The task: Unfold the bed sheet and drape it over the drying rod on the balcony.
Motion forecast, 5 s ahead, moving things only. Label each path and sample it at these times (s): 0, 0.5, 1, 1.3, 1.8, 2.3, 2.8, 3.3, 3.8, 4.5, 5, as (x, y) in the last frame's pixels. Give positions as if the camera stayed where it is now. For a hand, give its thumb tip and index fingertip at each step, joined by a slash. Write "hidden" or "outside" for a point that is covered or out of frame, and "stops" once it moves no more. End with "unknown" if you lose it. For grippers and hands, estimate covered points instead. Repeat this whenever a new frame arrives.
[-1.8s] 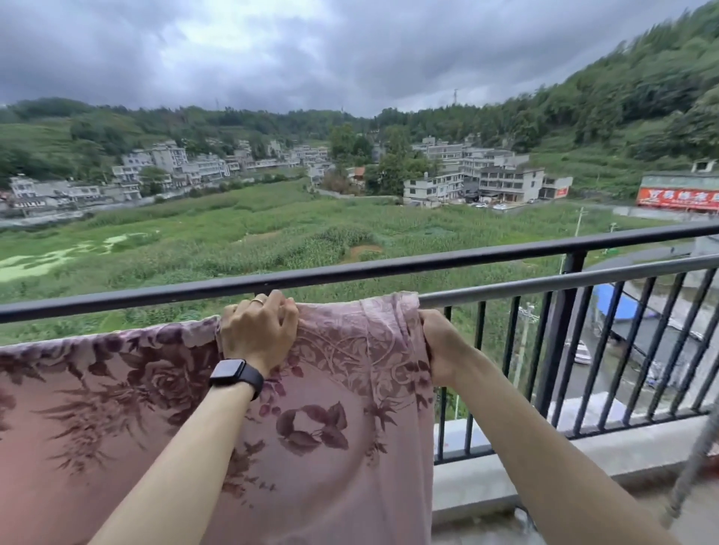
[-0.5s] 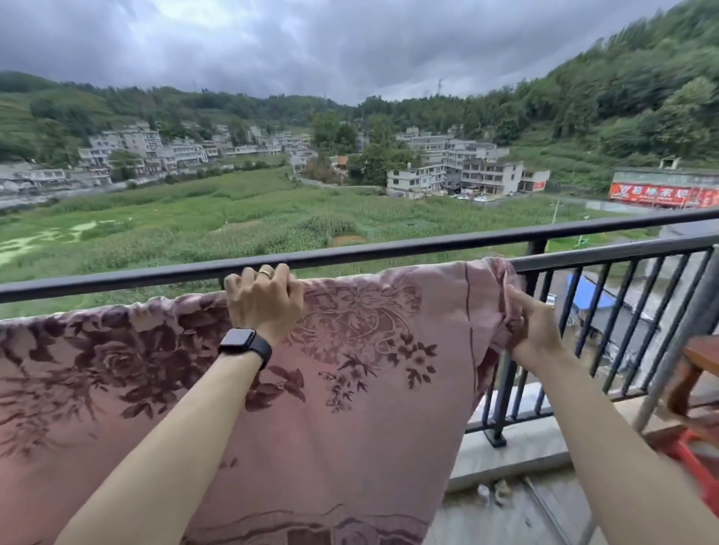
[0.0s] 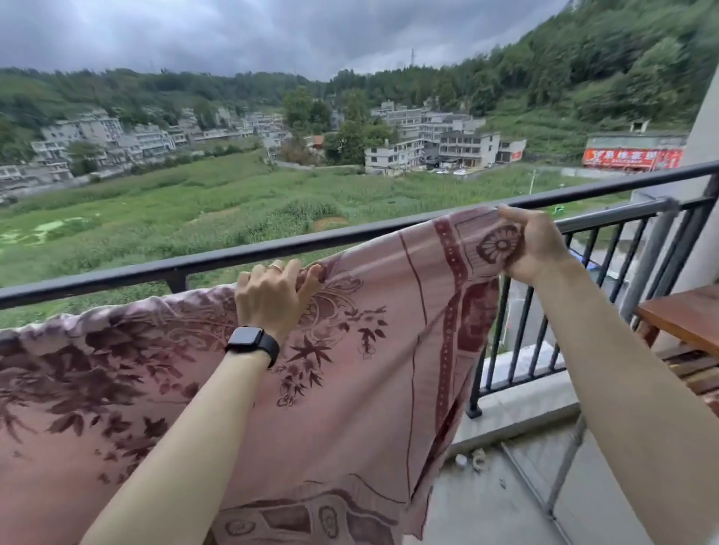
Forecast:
pink floral bed sheet: (281, 405) (324, 392) (387, 371) (348, 369) (382, 362) (415, 331) (544, 342) (589, 325) (604, 301) (596, 301) (546, 281)
left hand: (314, 270)/(289, 284) (385, 247)/(364, 262) (383, 253)/(361, 275) (429, 240)/(417, 245) (466, 248)/(441, 249) (543, 240)/(513, 229) (552, 215)/(534, 218) (631, 212)/(601, 210) (655, 204)/(632, 208) (669, 195)/(635, 199) (688, 198)/(663, 195)
right hand: (494, 209)/(481, 214) (511, 227)/(483, 243) (537, 225)/(524, 235) (518, 251)/(489, 261) (617, 201)/(608, 209) (594, 252)/(581, 260) (645, 268)/(619, 261) (673, 281)/(649, 277) (706, 238)/(683, 252) (693, 195)/(682, 198) (663, 291)/(660, 300)

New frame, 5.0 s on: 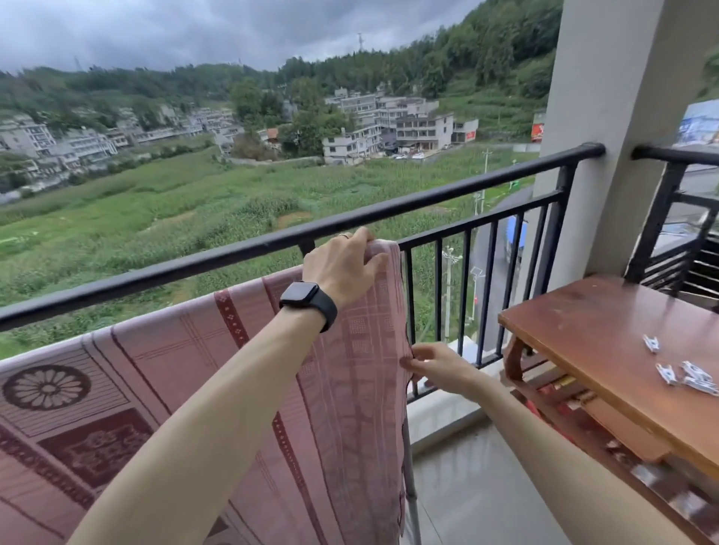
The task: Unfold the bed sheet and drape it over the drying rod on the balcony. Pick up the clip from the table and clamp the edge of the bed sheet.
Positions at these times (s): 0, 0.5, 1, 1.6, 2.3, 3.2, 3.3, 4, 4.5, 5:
pink floral bed sheet: (180, 393) (194, 427) (194, 427) (201, 414) (205, 410) (208, 384) (209, 376) (412, 361) stops
left hand: (384, 247)/(367, 240) (404, 230)/(392, 235) (407, 233)/(394, 242) (411, 232)/(398, 238) (415, 235)/(405, 240) (400, 245)/(395, 248) (403, 248)/(400, 248) (593, 339)/(596, 338) (659, 364)/(650, 356) (656, 378)/(663, 371)
right hand: (399, 359)/(402, 368) (423, 322)/(427, 336) (402, 374)/(404, 352) (425, 361)/(433, 364) (410, 283)/(404, 290) (398, 249)/(396, 248) (403, 249)/(401, 243) (663, 372)/(655, 371) outside (715, 404)/(697, 388)

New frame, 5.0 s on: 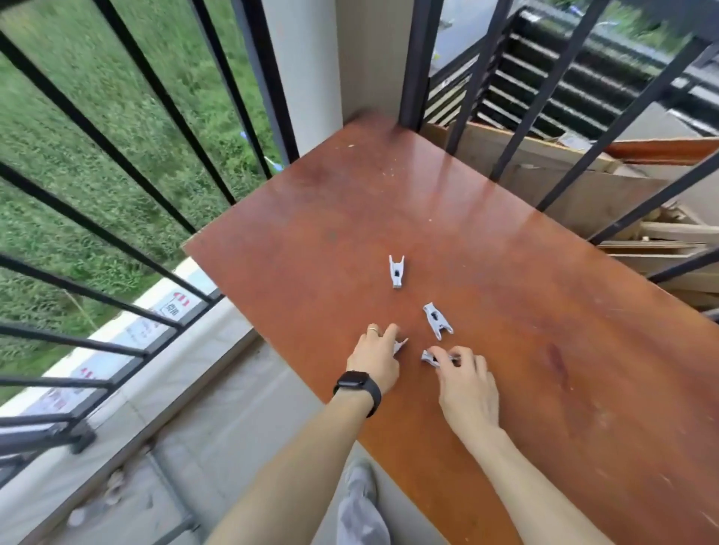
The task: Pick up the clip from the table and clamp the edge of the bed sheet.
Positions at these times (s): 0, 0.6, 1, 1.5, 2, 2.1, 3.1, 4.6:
white plastic clip: (438, 358) (113, 535) outside hidden hidden hidden hidden hidden
white plastic clip: (399, 346) outside hidden hidden hidden hidden hidden outside
left hand: (384, 355)/(398, 332) outside unknown
right hand: (447, 380)/(434, 353) outside/(112, 544) outside unknown

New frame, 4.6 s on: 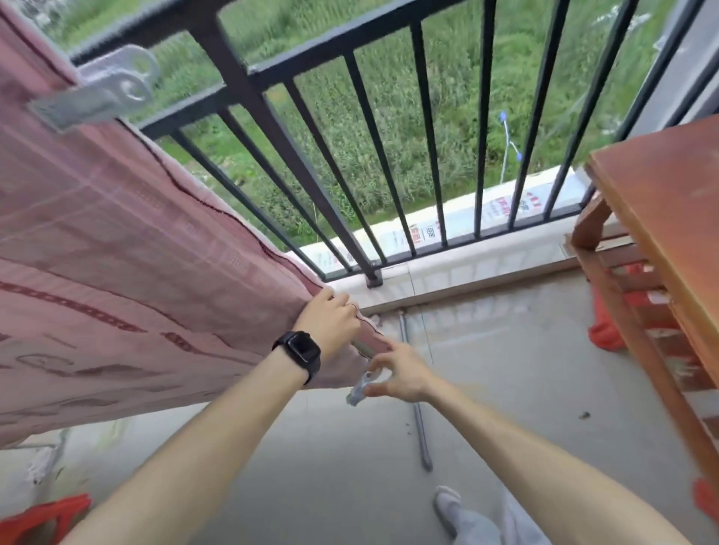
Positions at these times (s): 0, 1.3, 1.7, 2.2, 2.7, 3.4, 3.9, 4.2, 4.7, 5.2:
pink floral bed sheet: (124, 287) (162, 308) (174, 314) (178, 308) (186, 307) (180, 300) (109, 261) stops
white plastic clip: (364, 385) (357, 371) (355, 374) (374, 356) (364, 350) (399, 372) stops
left hand: (346, 323)/(349, 325) (352, 302)/(353, 308) (362, 307)/(362, 313) (363, 311)/(363, 317) (369, 317)/(365, 322) (403, 347)/(396, 338) (601, 349)/(595, 337) outside outside outside
right hand: (363, 393)/(366, 377) (367, 355)/(372, 347) (372, 362)/(379, 357) (393, 350)/(399, 337) (389, 340)/(393, 334) (434, 364)/(437, 347) outside outside outside outside

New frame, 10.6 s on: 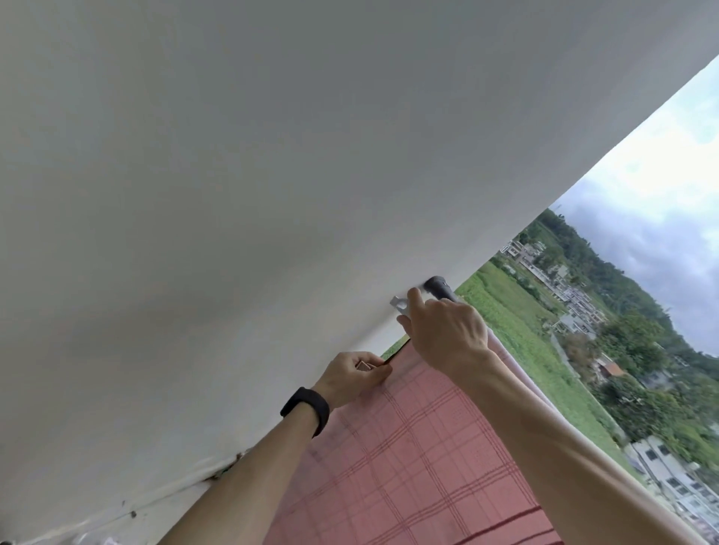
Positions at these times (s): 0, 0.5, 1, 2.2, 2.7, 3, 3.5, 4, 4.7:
pink floral bed sheet: (416, 461) (429, 458) (438, 455) (454, 443) (457, 445) (462, 446) (455, 451) (483, 518) (483, 518)
white plastic clip: (400, 305) (392, 329) (398, 331) (438, 283) (431, 298) (434, 305) (428, 309) stops
white plastic clip: (364, 365) (364, 368) (360, 367) (403, 324) (401, 325) (400, 326) (394, 323) (339, 421) (296, 541)
left hand: (390, 365)/(388, 370) (386, 362)/(386, 364) (382, 361)/(384, 363) (442, 322)/(437, 325) (437, 316)/(431, 317) (437, 314)/(431, 316) (433, 324)/(427, 322) (325, 386)/(344, 383) (282, 525)/(280, 526)
right hand: (397, 310)/(410, 296) (392, 323)/(392, 310) (394, 336)/(392, 316) (430, 277)/(434, 257) (418, 285)/(416, 268) (420, 291)/(416, 280) (408, 300)/(407, 283) (356, 440)/(342, 444) outside/(307, 528)

